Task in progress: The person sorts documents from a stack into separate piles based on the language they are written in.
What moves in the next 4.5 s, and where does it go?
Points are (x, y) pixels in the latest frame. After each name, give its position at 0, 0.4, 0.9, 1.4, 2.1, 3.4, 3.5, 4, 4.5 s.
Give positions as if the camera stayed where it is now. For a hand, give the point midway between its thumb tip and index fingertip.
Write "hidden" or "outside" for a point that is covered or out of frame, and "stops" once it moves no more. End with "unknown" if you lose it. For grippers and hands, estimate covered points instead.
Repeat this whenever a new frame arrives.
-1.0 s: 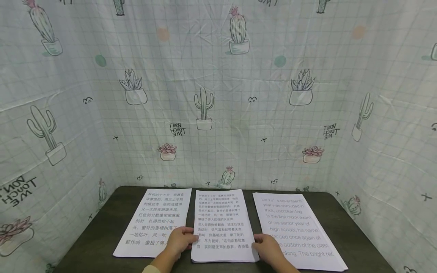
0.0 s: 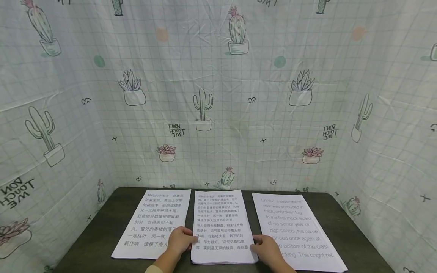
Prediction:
sheet with small Chinese text: (221, 223) (221, 222) (221, 222) (222, 222) (224, 215) (192, 204) (189, 205) (170, 208) (159, 210)
left hand: (203, 235) (202, 235) (203, 234) (203, 233) (205, 224) (169, 221) (166, 221) (147, 224) (134, 225)
right hand: (260, 242) (259, 242) (259, 242) (259, 242) (262, 236) (231, 222) (228, 222) (209, 224) (196, 227)

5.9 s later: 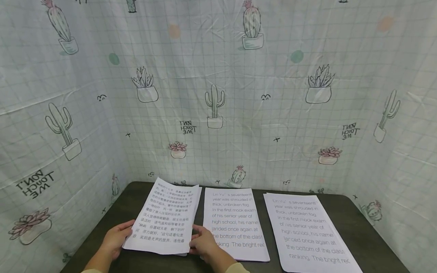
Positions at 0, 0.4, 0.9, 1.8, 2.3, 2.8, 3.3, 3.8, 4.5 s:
left hand: (143, 224) (144, 225) (144, 226) (143, 219) (158, 212) (183, 214) (199, 218) (206, 218) (209, 223)
right hand: (199, 233) (198, 235) (197, 235) (198, 232) (208, 223) (225, 221) (236, 222) (254, 220) (266, 226)

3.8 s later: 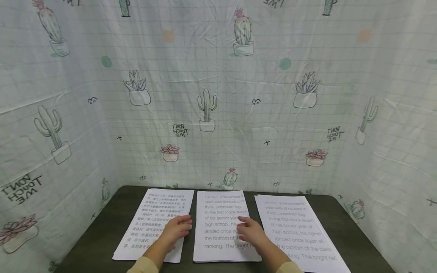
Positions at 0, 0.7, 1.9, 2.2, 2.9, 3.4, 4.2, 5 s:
sheet with English text: (223, 223) (223, 223) (223, 225) (223, 224) (223, 224) (223, 224) (223, 213) (241, 212)
left hand: (198, 220) (202, 225) (205, 233) (204, 234) (205, 229) (204, 227) (205, 223) (220, 222)
right hand: (246, 221) (258, 227) (259, 239) (259, 239) (258, 239) (258, 240) (261, 229) (280, 228)

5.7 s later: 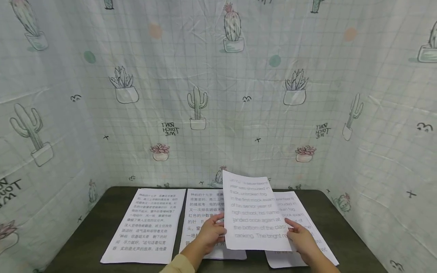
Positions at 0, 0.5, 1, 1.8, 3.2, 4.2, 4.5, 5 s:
sheet with English text: (253, 211) (267, 212) (280, 215) (281, 222) stops
left hand: (233, 222) (248, 224) (263, 227) (266, 233) (268, 235) (243, 219) (227, 215) (205, 213)
right hand: (293, 225) (310, 227) (325, 231) (327, 236) (328, 237) (301, 222) (287, 219) (268, 217)

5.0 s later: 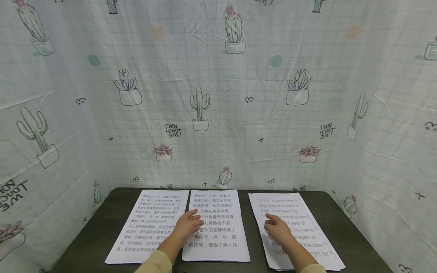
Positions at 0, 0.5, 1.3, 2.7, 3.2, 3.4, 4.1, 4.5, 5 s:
sheet with large Chinese text: (215, 223) (215, 223) (215, 223) (216, 222) (216, 222) (217, 220) (216, 217) (210, 214) (194, 212)
left hand: (208, 214) (193, 217) (191, 228) (197, 228) (196, 230) (197, 232) (194, 230) (187, 230) (170, 229)
right hand: (272, 219) (259, 220) (254, 230) (254, 233) (253, 232) (253, 232) (253, 229) (248, 227) (231, 226)

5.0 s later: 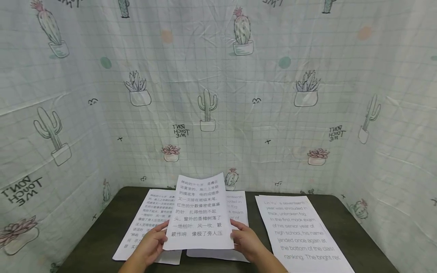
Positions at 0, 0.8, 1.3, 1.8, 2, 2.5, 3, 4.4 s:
sheet with large Chinese text: (200, 212) (178, 211) (165, 211) (159, 215) (160, 216) (160, 220) (161, 222) (161, 225)
left hand: (177, 229) (154, 229) (139, 230) (134, 232) (134, 233) (135, 235) (135, 236) (131, 229)
right hand: (237, 227) (215, 226) (201, 227) (195, 230) (195, 232) (194, 236) (194, 238) (198, 231)

